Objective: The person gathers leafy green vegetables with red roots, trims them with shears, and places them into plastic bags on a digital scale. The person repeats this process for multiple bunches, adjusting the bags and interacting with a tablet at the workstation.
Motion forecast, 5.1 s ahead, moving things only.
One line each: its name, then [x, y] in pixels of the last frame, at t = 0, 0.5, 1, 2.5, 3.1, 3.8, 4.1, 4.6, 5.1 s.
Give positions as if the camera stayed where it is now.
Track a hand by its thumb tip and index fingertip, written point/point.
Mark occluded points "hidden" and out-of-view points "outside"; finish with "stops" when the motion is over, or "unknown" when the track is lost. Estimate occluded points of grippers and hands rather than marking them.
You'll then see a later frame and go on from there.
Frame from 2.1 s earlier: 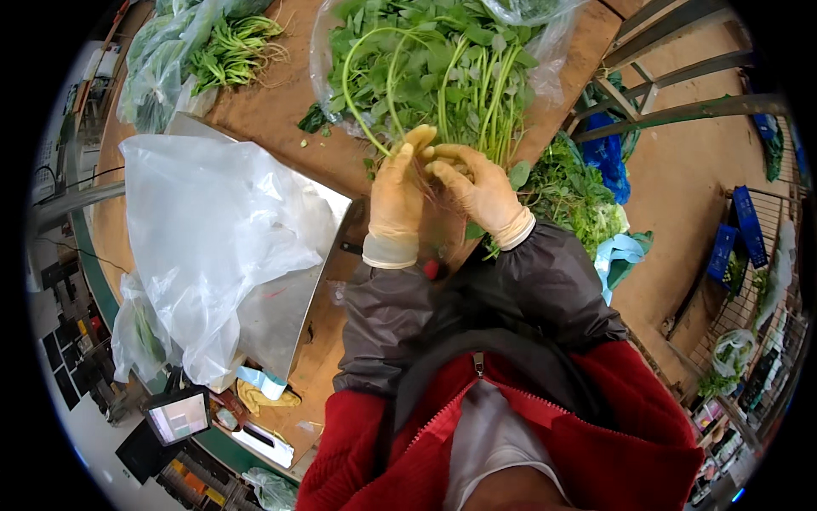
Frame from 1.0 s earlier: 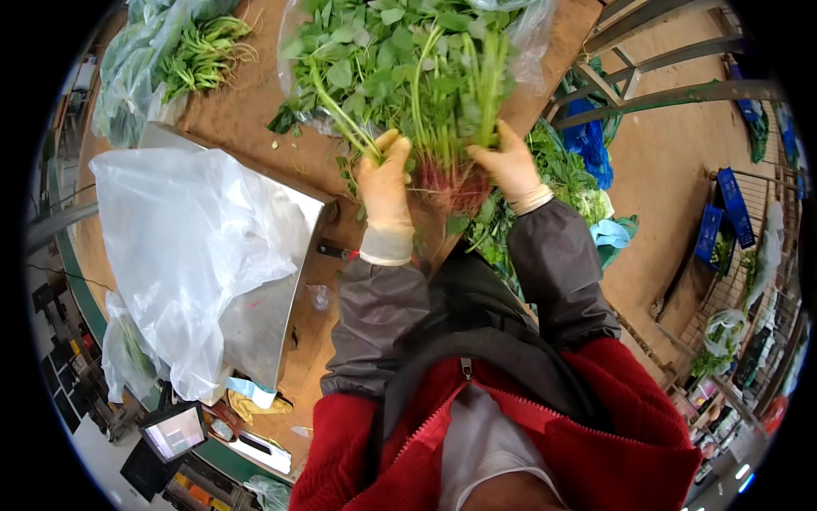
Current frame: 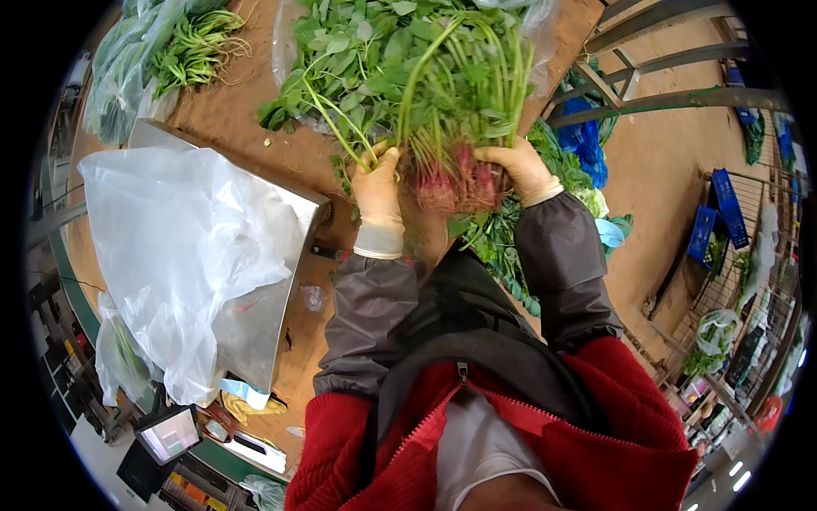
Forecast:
large bunch of red-rooted greens: [466, 100] [478, 97] [502, 85] [480, 68] [517, 16] [782, 182] hidden [722, 351] [615, 325]
few thin leafy stems: [325, 112] [390, 87] [365, 92] [331, 146] [331, 146] [331, 146] hidden hidden hidden
left hand: [395, 150]/[386, 145] [445, 153]/[448, 138] [435, 134]/[448, 126] [488, 142]/[466, 126] [456, 145]/[451, 113] [456, 107]/[452, 84] [530, 158]/[538, 156] [647, 375]/[776, 331] [534, 310]/[520, 224]
right hand: [476, 152]/[471, 138] [467, 159]/[458, 137] [506, 134]/[492, 114] [485, 145]/[479, 122] [559, 112]/[547, 83] [737, 307]/[741, 233] [767, 340]/[774, 274] [675, 371]/[673, 341] [640, 359]/[629, 339]

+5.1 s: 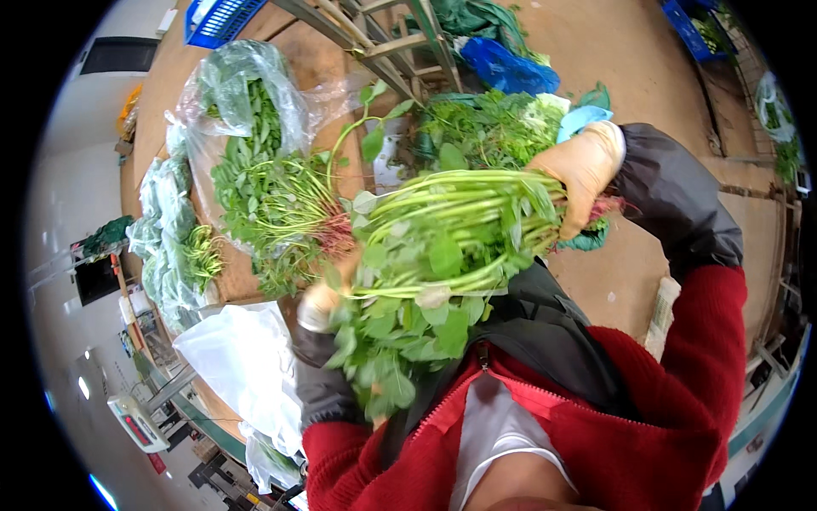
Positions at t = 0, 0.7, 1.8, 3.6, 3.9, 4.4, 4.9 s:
large bunch of red-rooted greens: [447, 243] [474, 269] [453, 256] [460, 221] [459, 219] [467, 228] [461, 233]
left hand: [343, 288]/[356, 227] [453, 358]/[467, 286] [466, 343]/[468, 288] [465, 272]/[449, 240] [466, 272]/[456, 245] [468, 285]/[479, 267] [461, 291]/[472, 273]
right hand: [564, 244]/[525, 233] [558, 236]/[517, 225] [565, 166]/[576, 144] [519, 206]/[506, 182] [556, 166]/[563, 138] [488, 219]/[472, 181] [524, 179]/[520, 156]

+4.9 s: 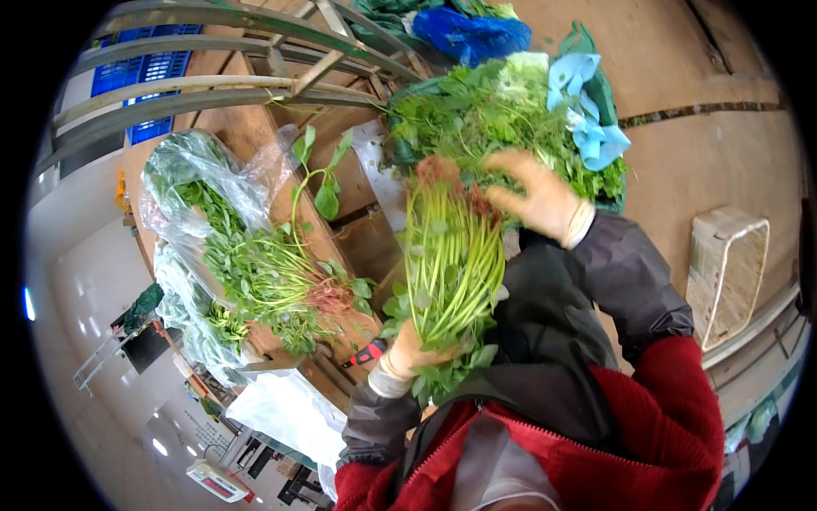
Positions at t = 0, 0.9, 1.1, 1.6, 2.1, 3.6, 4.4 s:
large bunch of red-rooted greens: [447, 275] [447, 270] [439, 270] [405, 281] [405, 290] [408, 290] [420, 304]
left hand: [458, 338]/[466, 318] [459, 328]/[450, 292] [443, 322]/[432, 280] [410, 309]/[424, 277] [410, 325]/[430, 290] [400, 308]/[411, 266] [414, 325]/[429, 285]
right hand: [501, 202]/[491, 172] [524, 175]/[527, 142] [488, 239]/[484, 212] [465, 294]/[435, 264] [562, 127]/[549, 123] [472, 285]/[465, 258] [480, 327]/[457, 303]

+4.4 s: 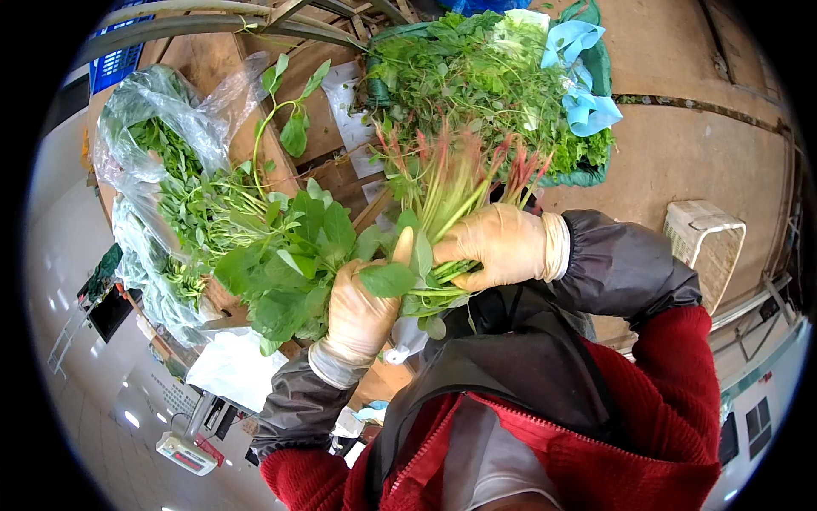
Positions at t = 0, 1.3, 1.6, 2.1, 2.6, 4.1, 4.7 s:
large bunch of red-rooted greens: [396, 255] [409, 279] [415, 270] [405, 258] [409, 254] [406, 265] [407, 273]
left hand: [387, 279]/[408, 234] [401, 315]/[430, 281] [399, 318]/[392, 254] [395, 297]/[389, 240] [399, 299]/[377, 240] [413, 308]/[410, 287] [403, 315]/[402, 302]
right hand: [462, 284]/[437, 256] [501, 127]/[500, 121] [527, 98]/[524, 71] [471, 254]/[443, 213] [519, 147]/[505, 138] [442, 260]/[435, 210] [486, 136]/[472, 127]

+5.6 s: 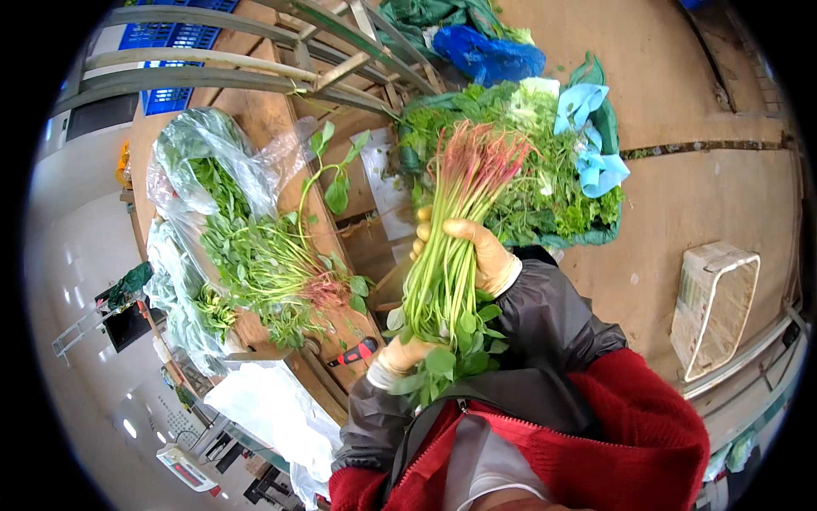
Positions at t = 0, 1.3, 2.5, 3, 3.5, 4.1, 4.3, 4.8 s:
large bunch of red-rooted greens: [449, 268] [465, 309] [327, 437] [295, 400] [297, 417] [285, 425] stops
small bunch of red-rooted greens: hidden hidden hidden hidden [280, 292] [277, 299] [269, 304] [263, 312]
translucent white plastic bag: [274, 411] [274, 411] [274, 411] [273, 402] [287, 394] [274, 402] stops
left hand: [435, 351]/[433, 310] [435, 329]/[427, 310] [282, 443]/[261, 449] [330, 478]/[322, 478] [312, 489]/[307, 490] [307, 279]/[314, 275] [293, 293]/[301, 286] [310, 303]/[311, 289]
right hand: [452, 223]/[419, 215] [431, 365]/[428, 342] [321, 439]/[327, 437] [274, 417]/[277, 413] [284, 412]/[281, 407] [332, 306]/[324, 299] [314, 293]/[312, 281] [284, 310]/[287, 300]

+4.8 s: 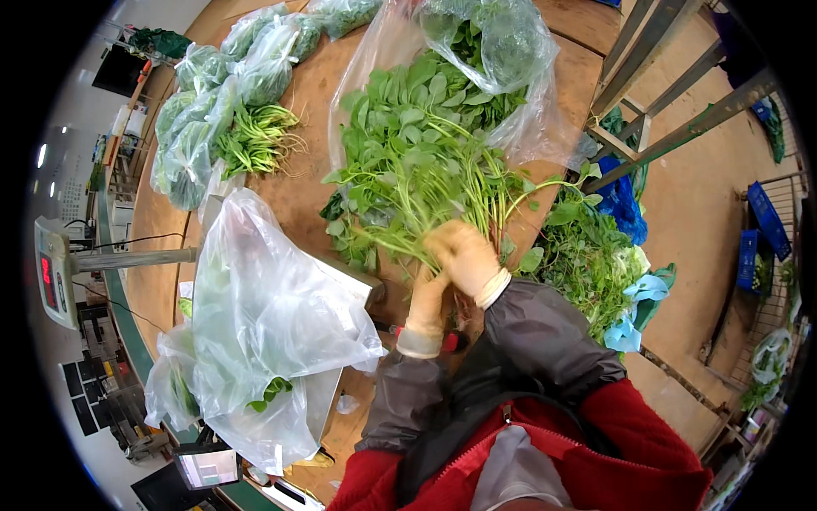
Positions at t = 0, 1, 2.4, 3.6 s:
small bunch of red-rooted greens: [402, 224] [389, 247] [409, 225] [398, 221]
left hand: [443, 262]/[443, 248] [427, 271]/[437, 256] [453, 242]/[441, 230] [450, 250]/[444, 242]
right hand: [428, 247]/[430, 238] [523, 249]/[523, 246] [584, 278]/[584, 255] [436, 185]/[437, 175]

